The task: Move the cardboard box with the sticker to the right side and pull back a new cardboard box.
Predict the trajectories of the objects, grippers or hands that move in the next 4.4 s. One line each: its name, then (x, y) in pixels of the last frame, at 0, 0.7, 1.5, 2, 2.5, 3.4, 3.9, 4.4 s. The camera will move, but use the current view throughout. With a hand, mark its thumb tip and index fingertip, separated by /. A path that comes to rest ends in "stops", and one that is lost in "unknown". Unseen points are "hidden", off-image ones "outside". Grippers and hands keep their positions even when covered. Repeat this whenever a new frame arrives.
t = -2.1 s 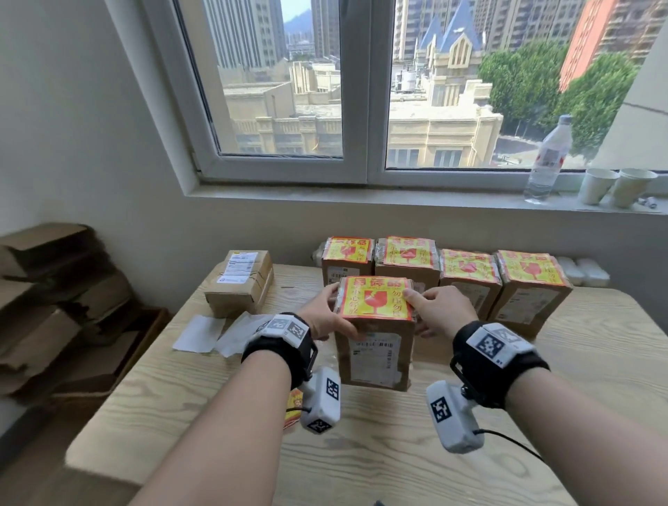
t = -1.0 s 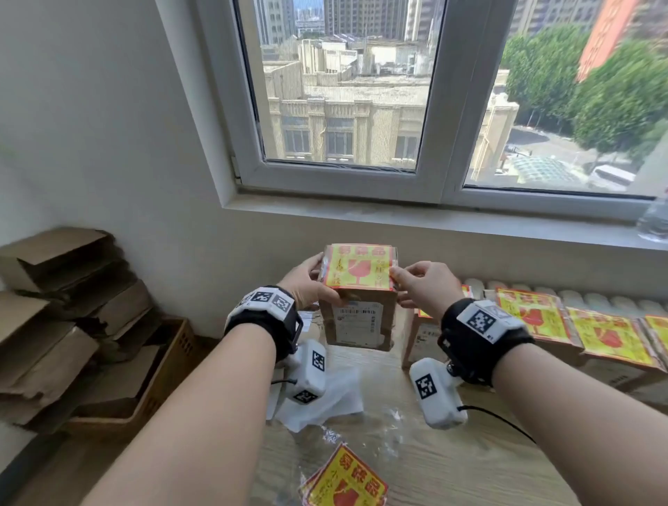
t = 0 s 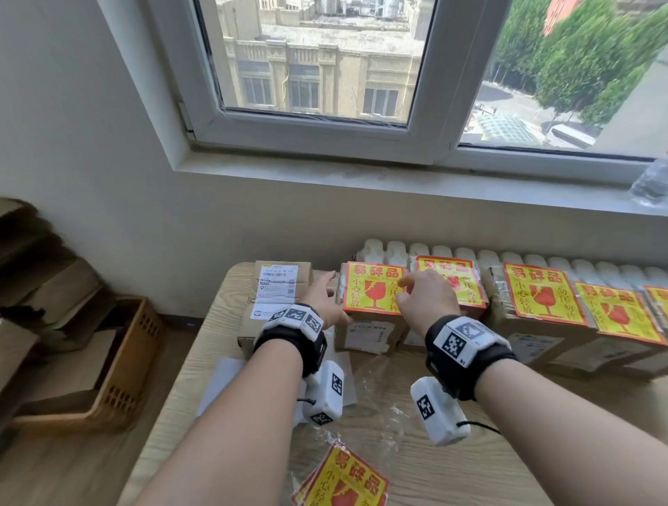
cardboard box with white shipping label: (276, 297) (282, 305) (275, 302) (259, 305) (323, 349) (605, 457) (593, 466) (591, 465)
left hand: (351, 326)/(335, 272) (252, 305)/(244, 286) (251, 323)/(236, 293) (189, 255)/(217, 281) (236, 300)/(262, 328) (593, 431)/(569, 443) (587, 446)/(568, 457) (548, 434)/(531, 436)
right hand: (397, 289)/(397, 281) (296, 292)/(291, 284) (288, 310)/(281, 302) (264, 279)/(276, 290) (405, 288)/(374, 332) outside outside/(661, 468) outside

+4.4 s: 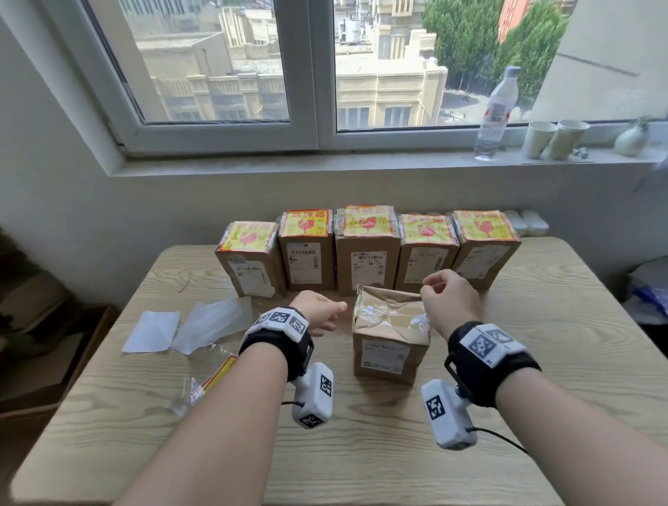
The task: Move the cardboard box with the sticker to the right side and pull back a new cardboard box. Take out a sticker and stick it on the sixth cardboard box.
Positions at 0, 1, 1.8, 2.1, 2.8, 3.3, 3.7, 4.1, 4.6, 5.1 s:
yellow and red fragile sticker: (219, 372) (219, 372) (219, 372) (224, 384) (251, 341) (289, 302) (309, 299) (323, 297) (319, 308) (283, 321)
clear plastic bag of stickers: (209, 380) (209, 380) (230, 387) (234, 385) (243, 397) stops
left hand: (344, 302)/(341, 309) (187, 368)/(180, 357) (223, 358)/(213, 352) (229, 353)/(220, 346) (212, 349)/(223, 338) (251, 300)/(260, 300) (272, 304)/(274, 303) (280, 309)/(284, 309) (281, 309)/(284, 307) (287, 297)/(291, 294)
right hand: (426, 285)/(423, 284) (276, 308)/(263, 305) (245, 369)/(254, 369) (244, 378)/(254, 365) (269, 329)/(267, 328) (298, 271)/(290, 274) (316, 262)/(311, 263) (331, 260)/(327, 262) (330, 264)/(332, 253) (282, 295)/(286, 294)

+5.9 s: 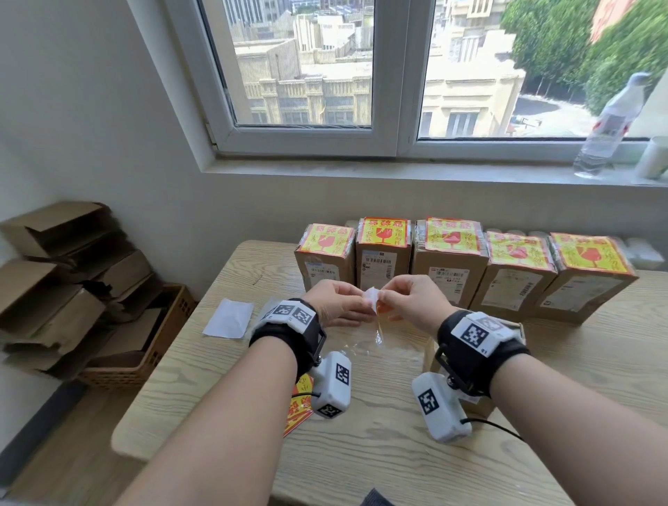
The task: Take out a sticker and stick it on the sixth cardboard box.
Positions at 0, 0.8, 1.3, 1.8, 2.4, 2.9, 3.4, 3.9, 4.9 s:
yellow and red fragile sticker: (378, 316) (354, 302) (339, 293) (339, 302) (338, 291) (325, 266) (341, 256) (339, 265) (392, 261)
white sticker backing sheet: hidden hidden hidden hidden (316, 272) (295, 266) (241, 275) (279, 291) hidden
left hand: (373, 302)/(372, 301) (353, 285)/(348, 285) (328, 281)/(337, 279) (327, 282)/(335, 283) (325, 272)/(323, 277) (286, 259)/(285, 263) (236, 279)/(235, 276) (271, 289)/(274, 296) (369, 261)/(371, 268)
right hand: (376, 292)/(375, 300) (352, 281)/(348, 290) (334, 262)/(339, 280) (337, 259)/(339, 284) (326, 265)/(334, 290) (329, 266)/(331, 270) (341, 252)/(342, 250) (346, 263)/(346, 259) (401, 278)/(403, 275)

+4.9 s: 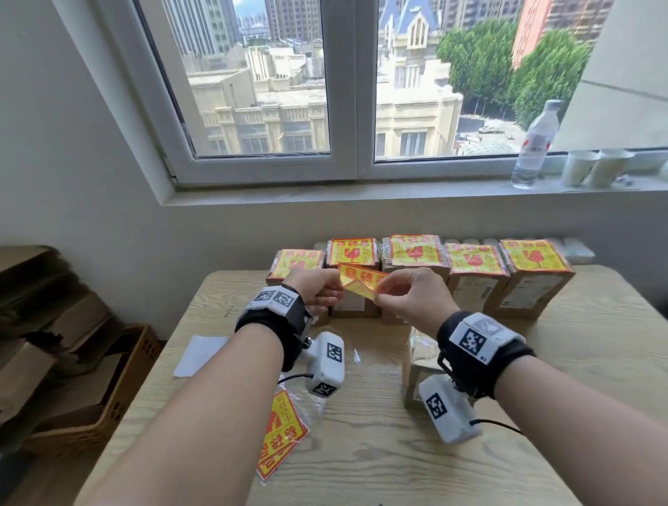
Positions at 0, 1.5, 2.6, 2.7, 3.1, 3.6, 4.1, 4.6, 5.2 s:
cardboard box with white shipping label: (430, 365) (430, 365) (430, 365) (430, 365) (448, 355) (360, 307) (202, 261) (220, 262) (241, 272)
yellow and red fragile sticker: (361, 281) (453, 342) (450, 345) (451, 345) (447, 335) (358, 265) (199, 234) (222, 252) (243, 260)
left hand: (340, 283)/(342, 289) (429, 338)/(414, 325) (445, 369)/(443, 315) (438, 370)/(436, 314) (416, 325)/(410, 316) (319, 251)/(318, 262) (163, 230)/(175, 236) (199, 247)/(205, 250) (226, 253)/(233, 265)
right hand: (371, 296)/(373, 293) (481, 346)/(480, 344) (453, 364)/(467, 321) (458, 367)/(473, 322) (478, 328)/(474, 332) (393, 253)/(393, 277) (228, 226)/(230, 234) (235, 251)/(240, 242) (258, 260)/(264, 263)

